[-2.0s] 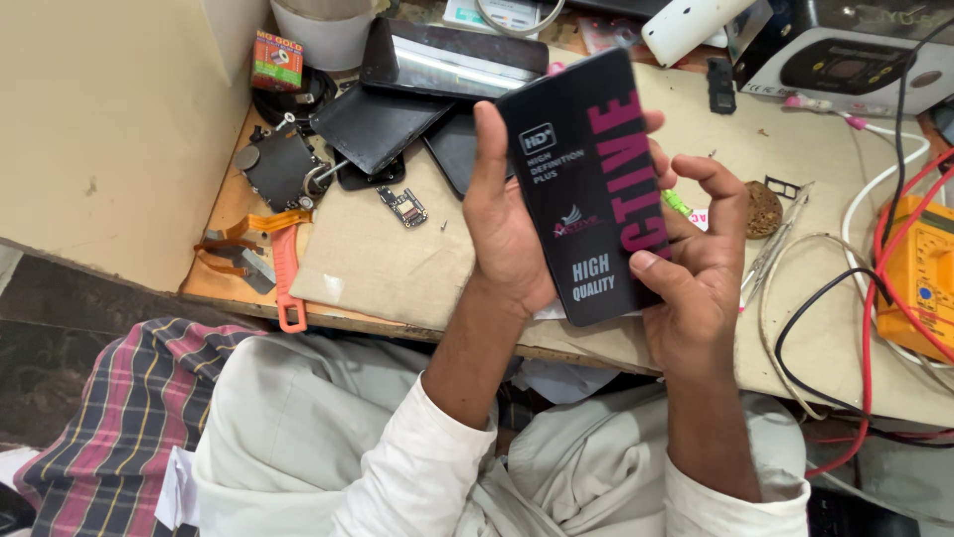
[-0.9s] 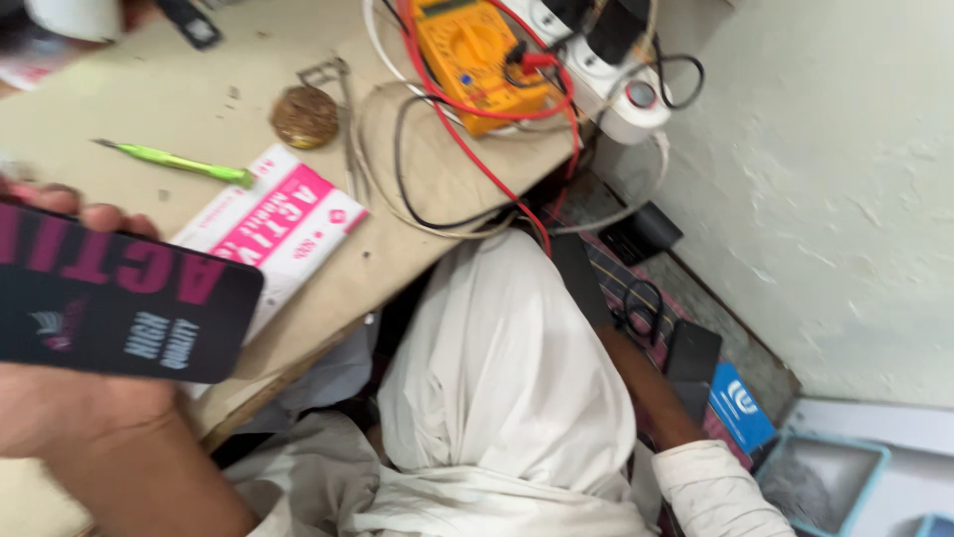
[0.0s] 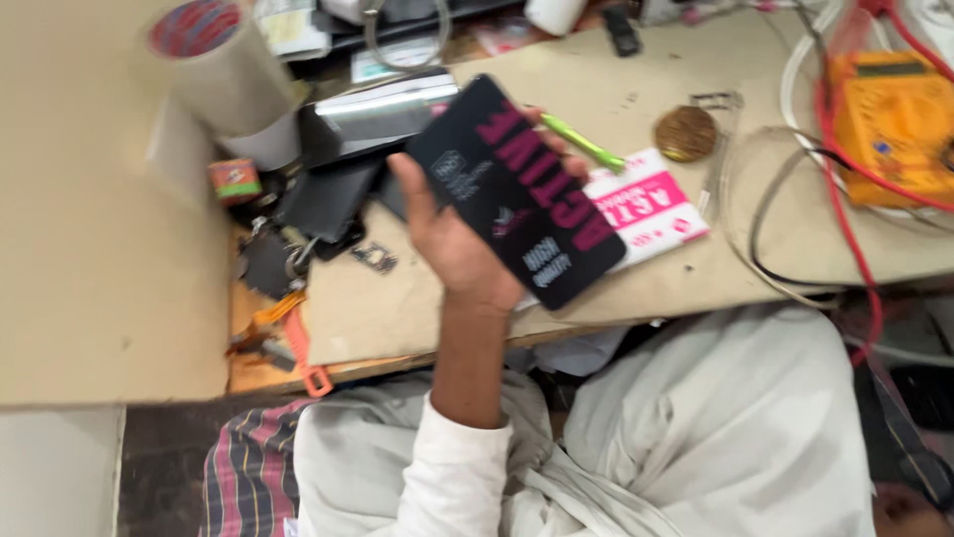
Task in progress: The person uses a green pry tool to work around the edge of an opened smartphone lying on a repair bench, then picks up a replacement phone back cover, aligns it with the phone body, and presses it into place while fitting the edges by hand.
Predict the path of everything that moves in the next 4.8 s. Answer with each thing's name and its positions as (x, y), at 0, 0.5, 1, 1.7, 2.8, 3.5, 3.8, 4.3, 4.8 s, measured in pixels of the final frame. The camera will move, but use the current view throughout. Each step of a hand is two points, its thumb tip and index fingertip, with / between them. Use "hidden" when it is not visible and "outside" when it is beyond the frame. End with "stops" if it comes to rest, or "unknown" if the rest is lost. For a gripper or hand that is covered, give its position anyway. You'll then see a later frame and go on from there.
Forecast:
black smartphone with ACTIVE screen film and open back: (514, 191) (531, 181) (526, 183) (496, 183) (507, 186) (527, 183) (537, 183) stops
red charging cable: (869, 291) (869, 291) (869, 291) outside (783, 452) (620, 415) stops
left hand: (384, 162)/(523, 119) (408, 152)/(545, 117) (402, 157)/(537, 110) (374, 180)/(476, 120) (383, 175)/(497, 125) (413, 154)/(556, 125) (423, 146)/(569, 126) (421, 147)/(567, 129) (430, 148)/(577, 122)

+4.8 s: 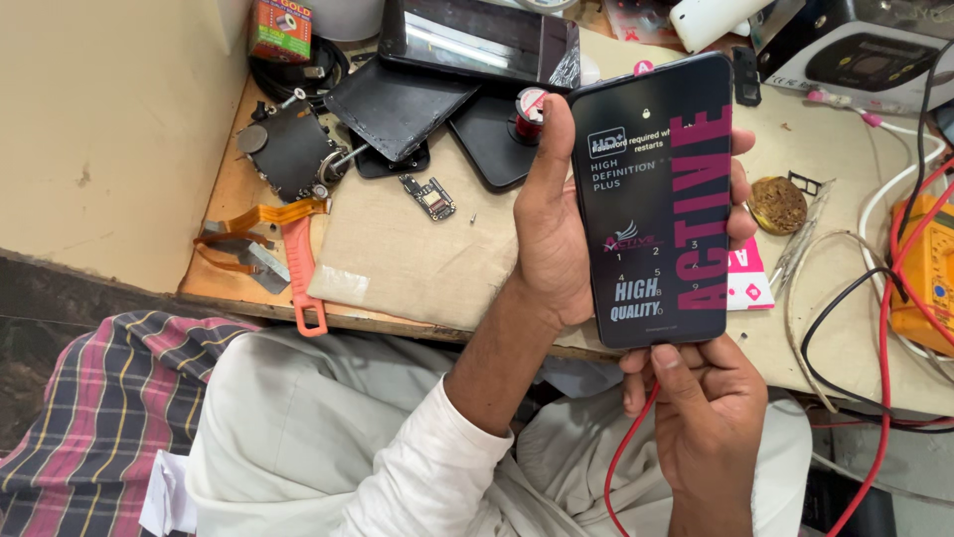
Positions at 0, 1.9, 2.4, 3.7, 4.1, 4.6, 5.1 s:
black smartphone with ACTIVE screen film and open back: (654, 201) (654, 209) (649, 207) (595, 261) (604, 266) (613, 261) (613, 257)
red charging cable: (617, 456) (909, 408) stops
left hand: (544, 110)/(721, 156) (533, 103)/(730, 156) (518, 102)/(716, 149) (416, 190)/(547, 91) (515, 286)/(525, 219) (560, 321)/(558, 235) (570, 293)/(570, 256)
right hand: (666, 347)/(652, 333) (790, 503)/(807, 489) (750, 293)/(749, 245) (626, 356)/(710, 256) (620, 365)/(717, 286) (619, 365)/(734, 301) (613, 361)/(719, 295)

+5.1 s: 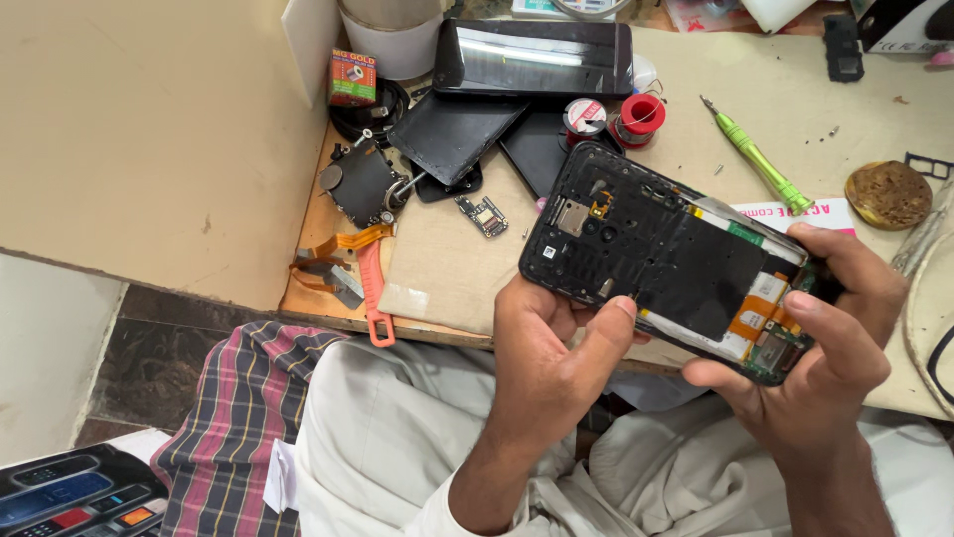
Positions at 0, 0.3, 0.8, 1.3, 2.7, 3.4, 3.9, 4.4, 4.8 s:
black smartphone with ACTIVE screen film and open back: (674, 264) (657, 259) (678, 243) (674, 253) (670, 260) stops
left hand: (626, 303)/(627, 264) (619, 289)/(621, 263) (614, 242)/(601, 212) (606, 202)/(627, 227) (619, 204)/(645, 229) stops
right hand: (682, 374)/(803, 302) (659, 359)/(759, 272) (794, 327)/(723, 260) (749, 225)/(735, 205) (669, 349)/(699, 226) (675, 346)/(697, 225) (664, 346)/(694, 226) (667, 338)/(691, 224) (669, 333)/(691, 226)

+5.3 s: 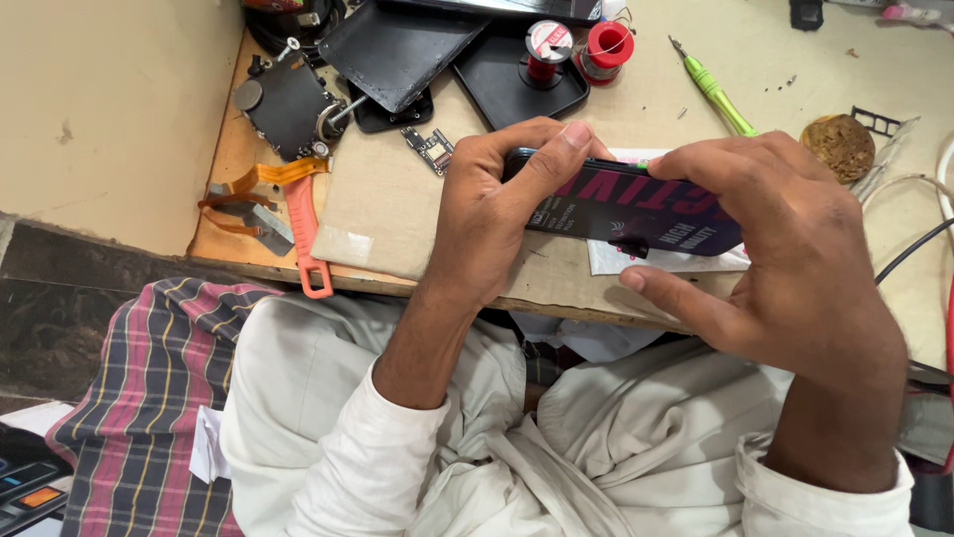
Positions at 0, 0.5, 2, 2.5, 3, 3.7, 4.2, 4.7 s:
black smartphone with ACTIVE screen film and open back: (623, 201) (621, 201) (618, 197) (618, 200) (620, 200) (625, 269) (617, 284) (594, 280)
left hand: (576, 135)/(601, 168) (574, 129)/(605, 168) (511, 99)/(603, 152) (514, 103)/(605, 160) (520, 105)/(604, 163) (595, 257)/(603, 267) (576, 303)/(585, 303) (404, 221)/(488, 299)
right hand: (624, 276)/(667, 167) (615, 283)/(664, 160) (624, 281)/(663, 155) (621, 292)/(668, 157) (621, 286)/(669, 158) (628, 329)/(707, 274) (650, 324)/(691, 307) (593, 342)/(637, 319)

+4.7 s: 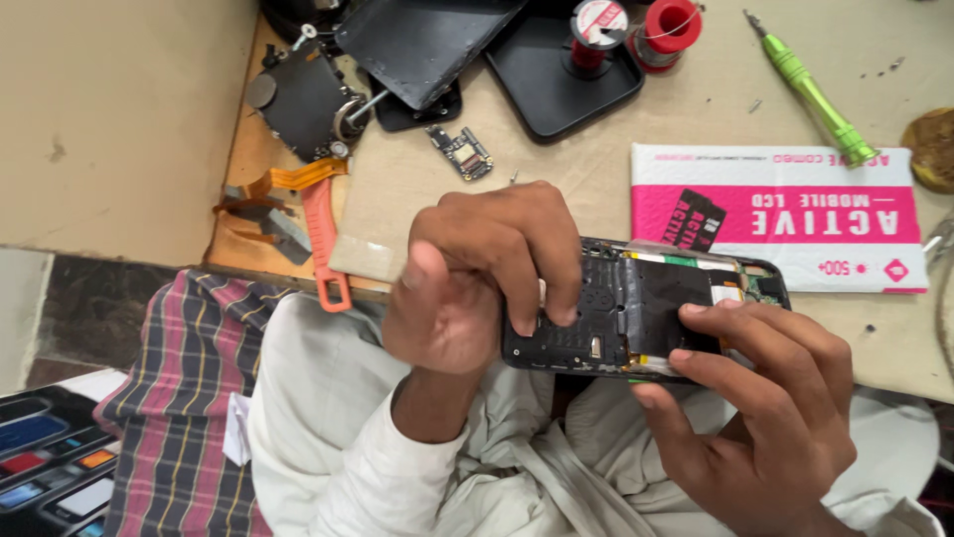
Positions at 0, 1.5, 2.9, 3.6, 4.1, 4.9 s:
black smartphone with ACTIVE screen film and open back: (641, 310) (634, 295) outside outside outside outside
left hand: (420, 257)/(518, 329) (409, 208)/(519, 307) outside outside outside outside
right hand: (634, 368)/(687, 348) (629, 357)/(683, 336) outside outside outside outside

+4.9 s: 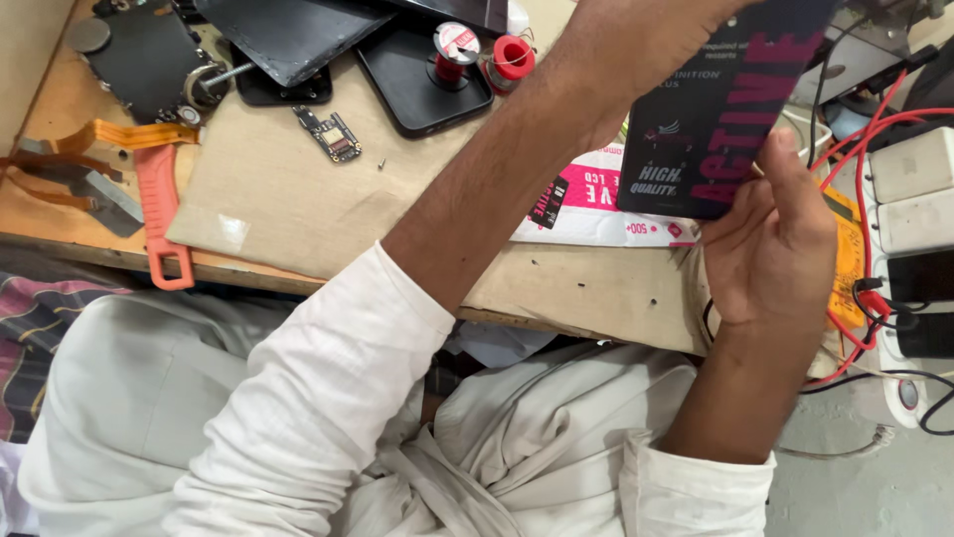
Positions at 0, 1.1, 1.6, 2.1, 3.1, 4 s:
black smartphone with ACTIVE screen film and open back: (718, 92) (697, 94) (679, 97) (535, 214) (554, 220) (554, 221)
left hand: outside/(746, 10) outside/(672, 12) outside (508, 131)/(518, 119) (508, 275)/(537, 149) (515, 280)/(532, 171)
right hand: (788, 142)/(754, 119) (699, 159)/(773, 113) (699, 172)/(760, 134) (550, 280)/(585, 223) (537, 312)/(542, 285) (534, 313)/(540, 281)

